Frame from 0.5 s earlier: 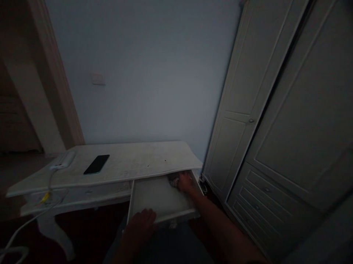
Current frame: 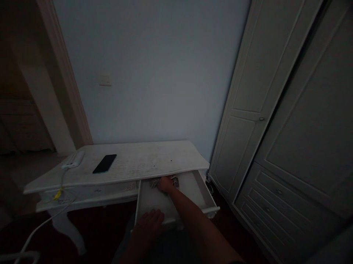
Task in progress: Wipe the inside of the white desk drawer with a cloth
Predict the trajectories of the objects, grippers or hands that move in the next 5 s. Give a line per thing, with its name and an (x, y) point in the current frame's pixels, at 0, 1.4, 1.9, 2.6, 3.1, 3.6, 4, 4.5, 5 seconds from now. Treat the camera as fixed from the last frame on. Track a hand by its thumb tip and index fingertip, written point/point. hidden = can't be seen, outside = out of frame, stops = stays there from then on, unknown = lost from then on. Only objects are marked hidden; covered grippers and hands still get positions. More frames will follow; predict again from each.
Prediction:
grey-brown patterned cloth: (164, 183) (161, 197) (162, 197) (163, 197) (162, 196) (165, 199) (168, 201) (174, 207) (184, 189)
right hand: (156, 186)/(156, 174) (155, 217)/(147, 215) (155, 217)/(147, 215) (155, 216)/(149, 216) (155, 215)/(149, 216) unknown

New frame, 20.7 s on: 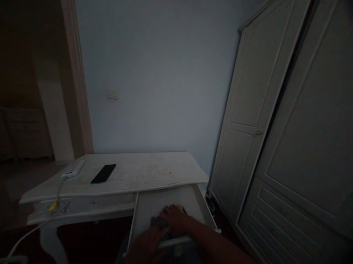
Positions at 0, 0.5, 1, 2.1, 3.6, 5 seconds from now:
grey-brown patterned cloth: (165, 221) (182, 205) (160, 205) (168, 221) (165, 204) (172, 204)
left hand: (165, 248)/(164, 234) (165, 245)/(162, 235) (165, 244)/(161, 238) (156, 231)/(164, 209) (160, 192)/(162, 196) (159, 251)/(161, 233)
right hand: (168, 234)/(160, 218) (181, 206)/(180, 193) (156, 214)/(161, 191) (178, 249)/(181, 239) (182, 187)/(167, 193) (175, 210)/(174, 198)

